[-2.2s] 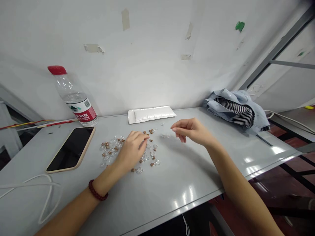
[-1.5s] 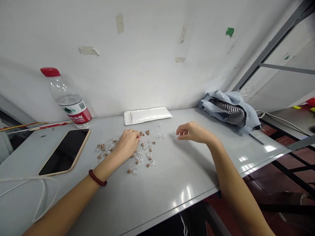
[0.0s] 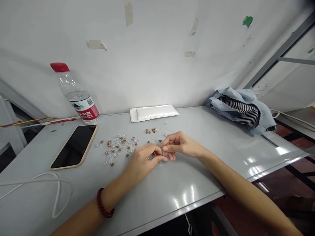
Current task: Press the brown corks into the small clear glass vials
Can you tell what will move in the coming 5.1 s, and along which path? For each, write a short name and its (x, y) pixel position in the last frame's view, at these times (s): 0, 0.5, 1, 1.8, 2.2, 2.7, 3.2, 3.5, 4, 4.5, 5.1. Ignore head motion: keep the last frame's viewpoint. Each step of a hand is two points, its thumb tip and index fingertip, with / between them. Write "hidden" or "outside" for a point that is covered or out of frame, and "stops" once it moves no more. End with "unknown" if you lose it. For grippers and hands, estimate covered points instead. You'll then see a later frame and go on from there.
small clear glass vial: (163, 151) (170, 148) (170, 148) hidden hidden hidden hidden hidden hidden hidden hidden
small brown cork: (162, 154) (171, 153) (171, 153) hidden hidden hidden hidden hidden hidden hidden hidden
small clear glass vial: hidden (175, 135) (181, 135) (161, 143) (163, 147) (164, 152) (160, 161) (160, 161) (160, 161) hidden hidden
small brown cork: hidden hidden (144, 134) (159, 144) (161, 150) (163, 154) (164, 158) (164, 158) (164, 158) hidden hidden
small clear glass vial: hidden hidden hidden hidden hidden hidden hidden (171, 134) (169, 133) (162, 142) (162, 142)
small brown cork: hidden hidden hidden hidden hidden hidden hidden hidden (144, 129) (161, 145) (160, 145)
left hand: (165, 157)/(161, 159) (146, 136)/(151, 133) (143, 136)/(146, 136) (160, 147)/(158, 146) (160, 150)/(162, 156) (160, 153)/(160, 162) (146, 135)/(151, 133) (145, 135)/(151, 133) (143, 131)/(147, 130) (163, 149)/(157, 146) (162, 147)/(160, 148)
right hand: (164, 149)/(162, 151) (178, 135)/(175, 135) (182, 135)/(181, 134) (163, 141)/(162, 147) (163, 146)/(165, 153) (163, 149)/(165, 156) (170, 148)/(178, 153) (174, 133)/(177, 134) (172, 133)/(171, 134) (163, 141)/(161, 141) (163, 142)/(161, 144)

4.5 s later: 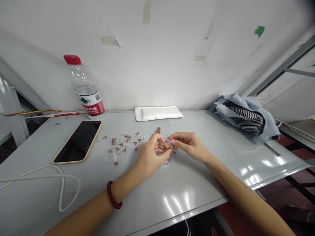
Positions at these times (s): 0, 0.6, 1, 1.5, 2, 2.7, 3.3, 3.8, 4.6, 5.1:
small brown cork: hidden hidden hidden hidden hidden hidden hidden (158, 131) (165, 132) (165, 132)
left hand: (170, 150)/(165, 147) (169, 148)/(167, 149) (168, 147)/(170, 152) (154, 133)/(160, 131) (156, 134)/(158, 134) (152, 132)/(154, 134) (156, 136)/(160, 131) (159, 133)/(159, 135) (167, 132)/(163, 132) (166, 132)/(163, 132)
right hand: (171, 142)/(168, 142) (171, 143)/(168, 145) (169, 143)/(167, 151) (167, 141)/(168, 147) (172, 137)/(168, 133) (170, 133)/(168, 132) (169, 134)/(167, 134) (170, 133)/(170, 134) (171, 131)/(170, 141) (167, 135)/(166, 145)

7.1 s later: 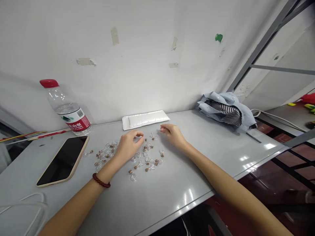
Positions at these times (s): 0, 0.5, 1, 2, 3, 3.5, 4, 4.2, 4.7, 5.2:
small clear glass vial: (161, 130) (153, 139) (153, 140) hidden hidden hidden hidden hidden hidden hidden
small brown cork: (143, 136) (152, 140) (150, 139) hidden hidden hidden hidden hidden hidden hidden
small clear glass vial: (157, 129) (157, 129) (157, 129) (147, 126) (146, 132) (146, 134) (142, 136) stops
small brown cork: hidden hidden hidden (141, 139) (138, 132) (139, 133) (139, 135) stops
left hand: (143, 137)/(144, 137) (153, 141)/(151, 141) (149, 141)/(152, 141) (142, 140)/(146, 140) (134, 134)/(140, 134) (136, 134)/(142, 134) (135, 136)/(141, 135) (137, 136)/(141, 136) (140, 135)/(141, 134) (138, 137)/(143, 137)
right hand: (162, 129)/(159, 131) (154, 136)/(153, 145) (153, 138)/(153, 147) (149, 128)/(144, 127) (147, 130)/(146, 131) (144, 131)/(146, 138) (141, 135)/(144, 142) (141, 135)/(142, 144) (143, 132)/(142, 141) (141, 134)/(144, 140)

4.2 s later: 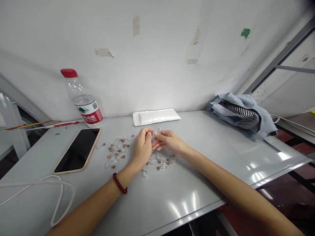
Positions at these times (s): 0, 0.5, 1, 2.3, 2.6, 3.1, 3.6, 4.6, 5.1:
white padded envelope: (156, 117) (156, 117) (156, 117) (164, 102) (166, 106) (167, 109) stops
right hand: (153, 132)/(154, 141) (156, 129)/(155, 138) (155, 131)/(157, 137) (164, 94)/(163, 93) (171, 99)/(169, 99) (173, 104)/(172, 103) (173, 106)/(172, 105) stops

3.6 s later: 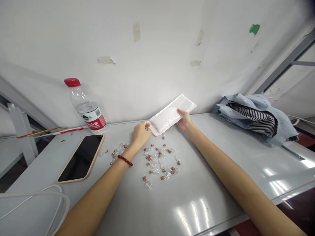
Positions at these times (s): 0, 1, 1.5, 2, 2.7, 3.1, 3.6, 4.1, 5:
white padded envelope: (171, 115) (170, 115) (170, 116) (168, 113) (151, 112) (144, 109) (139, 107) (147, 123) (147, 123)
left hand: (148, 130)/(152, 126) (153, 133)/(156, 129) (152, 128)/(151, 126) (149, 118)/(150, 116) (136, 110)/(128, 112) (130, 103)/(118, 105) (123, 100)/(116, 103) (121, 114)/(118, 109) (146, 153)/(146, 146)
right hand: (177, 110)/(176, 108) (176, 111)/(175, 109) (176, 112)/(175, 109) (176, 111)/(175, 108) (166, 110)/(164, 111) (165, 116)/(164, 117) (165, 118)/(165, 118) (171, 121)/(173, 119) (169, 139)/(164, 143)

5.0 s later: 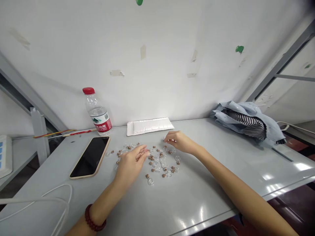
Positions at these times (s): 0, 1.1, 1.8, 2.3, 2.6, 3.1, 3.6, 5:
small clear glass vial: hidden (154, 161) (144, 153) (146, 156) (148, 157) stops
left hand: (149, 152)/(148, 146) (153, 161)/(158, 160) (146, 154)/(149, 153) (146, 156)/(149, 154) (147, 158)/(151, 156) (149, 158)/(152, 156) stops
right hand: (169, 141)/(164, 145) (163, 144)/(163, 144) (159, 142)/(154, 144) (162, 143)/(156, 145) (163, 144)/(160, 143) (160, 147)/(157, 149) (158, 147)/(157, 149) (155, 145)/(156, 149)

